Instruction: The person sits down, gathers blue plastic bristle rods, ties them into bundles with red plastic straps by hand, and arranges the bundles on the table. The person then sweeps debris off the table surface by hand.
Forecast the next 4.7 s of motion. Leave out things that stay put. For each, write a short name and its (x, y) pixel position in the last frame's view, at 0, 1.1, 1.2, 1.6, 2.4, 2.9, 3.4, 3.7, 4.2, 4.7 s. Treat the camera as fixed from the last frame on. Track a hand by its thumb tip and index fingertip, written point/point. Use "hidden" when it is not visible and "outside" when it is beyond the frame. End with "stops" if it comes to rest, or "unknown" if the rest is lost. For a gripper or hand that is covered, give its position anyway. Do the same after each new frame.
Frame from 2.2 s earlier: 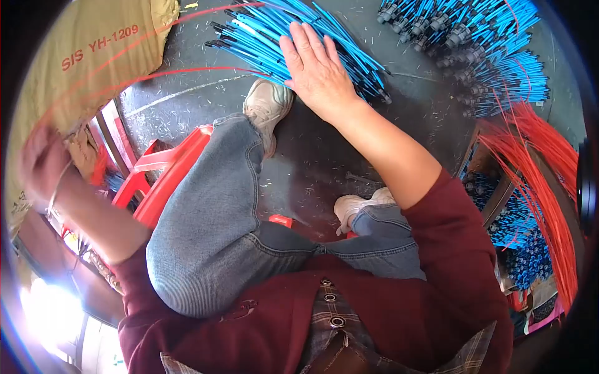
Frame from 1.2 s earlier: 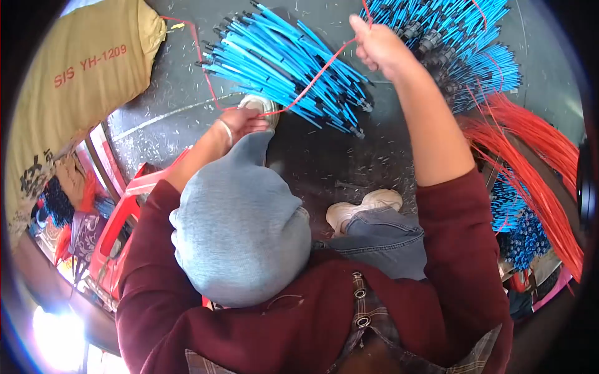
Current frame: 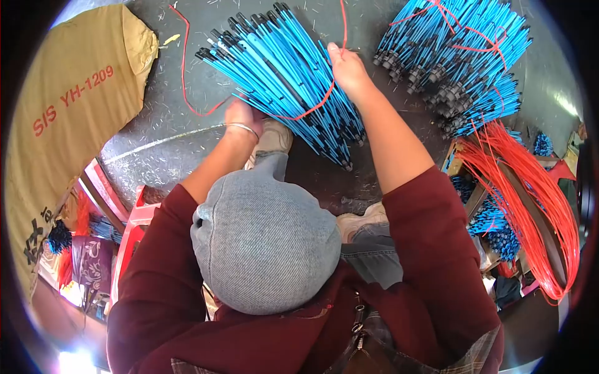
bundle of blue rods: (285, 82) (307, 60) (305, 60) (299, 116) (305, 166) (296, 170) (297, 163) (293, 159) (288, 157) (283, 155)
red plastic strap: (304, 114) (427, 72) (423, 72) (405, 58) (386, 45) (375, 69) (343, 42) (356, 59) stops
left hand: (243, 92)/(251, 89) (243, 50)/(254, 47) (245, 44)/(253, 42) (266, 23)/(274, 16) (356, 77)/(368, 82) (359, 79)/(364, 89) (349, 53)/(357, 64) (352, 61)/(361, 61) (345, 48)/(357, 43) (332, 42)/(335, 39)
right hand: (333, 44)/(331, 62) (388, 56)/(367, 55) (395, 54)/(372, 55) (371, 55)/(350, 53) (354, 102)/(357, 94) (348, 15)/(328, 1) (369, 95)/(366, 101) (354, 63)/(338, 67) (366, 56)/(357, 58) (406, 73)/(404, 86)

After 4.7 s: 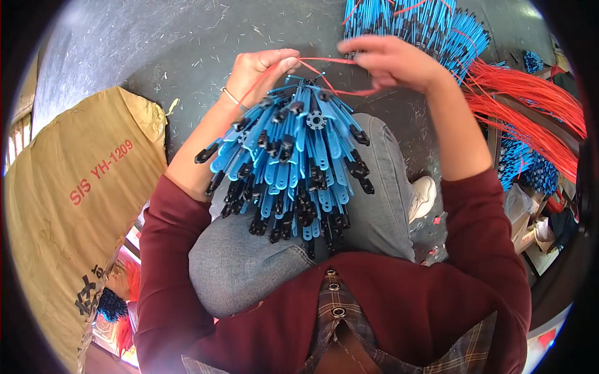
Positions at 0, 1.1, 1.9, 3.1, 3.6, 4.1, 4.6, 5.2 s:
bundle of blue rods: (292, 159) (309, 139) (377, 146) (377, 120) stops
red plastic strap: (318, 67) (216, 69) (379, 138) (381, 134) (373, 108) (388, 107) (383, 118) (377, 131)
left hand: (294, 60)/(297, 57) (264, 39)/(275, 65) (409, 107)/(401, 116) (383, 90)/(375, 99) (379, 90)/(374, 103) (379, 116)/(364, 122) (361, 140)/(370, 132) (377, 126)/(369, 126)
right hand: (359, 56)/(364, 68) (344, 217)/(338, 206) (386, 164)/(388, 160) (397, 94)/(398, 99) (364, 64)/(369, 71) (428, 81)/(421, 83) (375, 92)/(373, 93) (385, 137)/(381, 143)

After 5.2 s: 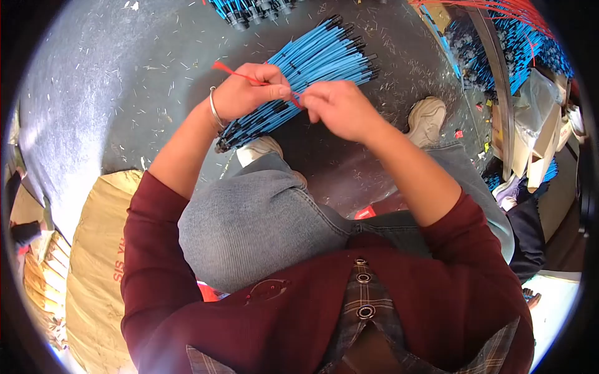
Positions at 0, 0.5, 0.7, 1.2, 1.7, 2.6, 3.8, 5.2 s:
red plastic strap: (292, 97) (298, 96) (298, 94) (291, 95) (292, 89) (286, 89) (254, 81) (236, 57)
left hand: (288, 92)/(278, 98) (285, 98)/(282, 92) (287, 90)/(282, 88) (285, 81)/(279, 81) (287, 80)/(280, 79) (268, 77)/(271, 90) (213, 33)/(207, 53) (253, 84)/(255, 80)
right hand: (304, 100)/(307, 106) (296, 70)/(289, 63) (296, 79)/(282, 66) (290, 77)/(289, 71) (306, 77)/(306, 74) (303, 72)/(293, 78) (273, 128)/(279, 123) (261, 77)/(267, 85)

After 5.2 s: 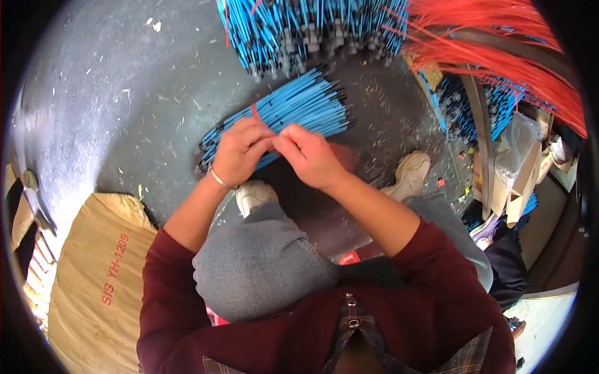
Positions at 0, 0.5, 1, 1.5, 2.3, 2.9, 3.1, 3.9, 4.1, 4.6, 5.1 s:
bundle of blue rods: (279, 117) (279, 117) (279, 117) (279, 117) (279, 117) (279, 117) (279, 117) (148, 98) (178, 39) (197, 25) (232, 36)
red plastic strap: (256, 114) (263, 120) (252, 108) (255, 123) (267, 167) (271, 142) (267, 140) (137, 143) (165, 23) (229, 9) hidden
left hand: (269, 143)/(271, 139) (281, 145)/(281, 144) (277, 152)/(277, 144) (268, 141)/(274, 138) (268, 135)/(270, 128) (264, 129)/(248, 132) (258, 124)/(252, 114) (135, 121)/(132, 93) (167, 34)/(161, 38) (237, 24)/outside (297, 23)/outside
right hand: (279, 139)/(282, 146) (286, 169)/(290, 167) (263, 135)/(265, 135) (290, 155)/(297, 156) (276, 132)/(276, 132) (291, 133)/(291, 132) (285, 164)/(284, 156) (191, 128)/(177, 91) (257, 118)/(242, 83) (499, 171)/(501, 150) (476, 177)/(475, 166)

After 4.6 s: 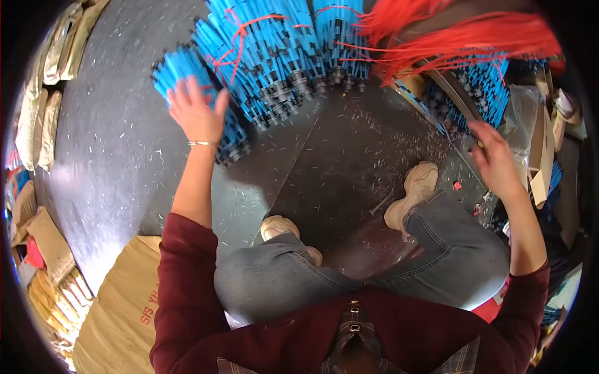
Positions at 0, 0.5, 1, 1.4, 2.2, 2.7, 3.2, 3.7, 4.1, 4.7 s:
bundle of blue rods: (198, 101) (224, 105) stops
red plastic strap: (206, 97) hidden hidden hidden hidden hidden (183, 107) stops
bundle of blue rods: hidden (491, 85) (491, 85) (483, 98) (485, 97) (520, 132) (414, 127) (349, 38) outside outside
bundle of blue rods: hidden hidden (448, 37) (448, 37) (448, 37) (448, 37) (448, 37) (448, 37) (448, 37) (428, 17)
left hand: (226, 95)/(194, 82) (255, 90)/(262, 58) (470, 124)/(475, 112) (495, 93)/(491, 90) (512, 91)/(501, 75) (531, 109)/(518, 75) (447, 176)/(429, 147) (349, 29)/(321, 12) (330, 39)/(316, 45) (457, 25)/(437, 7)
right hand: (477, 149)/(470, 126) (472, 165)/(468, 155) (504, 99)/(502, 103) (495, 86)/(492, 88) (506, 91)/(504, 92) (521, 148)/(528, 134) (448, 183)/(453, 138) (407, 106)/(396, 80) (495, 92)/(490, 86) (476, 55)/(478, 66)

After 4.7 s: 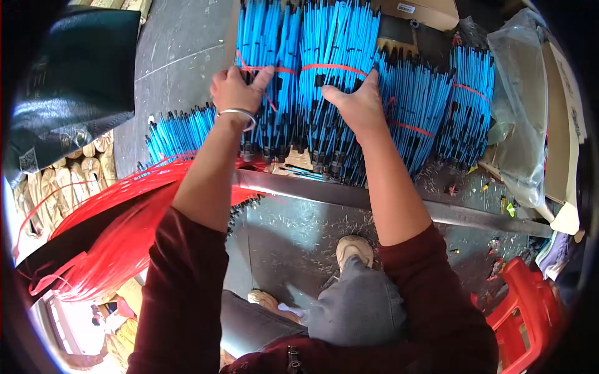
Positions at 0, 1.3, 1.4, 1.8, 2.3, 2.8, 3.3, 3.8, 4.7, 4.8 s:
bundle of blue rods: (268, 75) (309, 36) (386, 129) (259, 320) (181, 282) (189, 258) (184, 231) hidden hidden hidden
bundle of blue rods: (337, 84) (467, 184) (466, 194) (422, 307) (190, 274) (163, 257) (160, 245) hidden hidden hidden
left hand: (272, 72)/(243, 73) (262, 192)/(145, 91) (279, 241)/(172, 162) (225, 334)/(169, 299) (179, 325)/(163, 304) (177, 266)/(178, 263) (180, 274)/(178, 271) (256, 288)/(263, 272) (341, 163)/(338, 144) (342, 162)/(338, 146)
right hand: (325, 89)/(377, 75) (493, 176)/(492, 131) (495, 207)/(497, 165) (407, 292)/(420, 248) (185, 309)/(178, 292) (175, 269)/(166, 254) (262, 285)/(266, 266) (468, 120)/(492, 118) (475, 66)/(512, 75) (480, 72)/(518, 80)

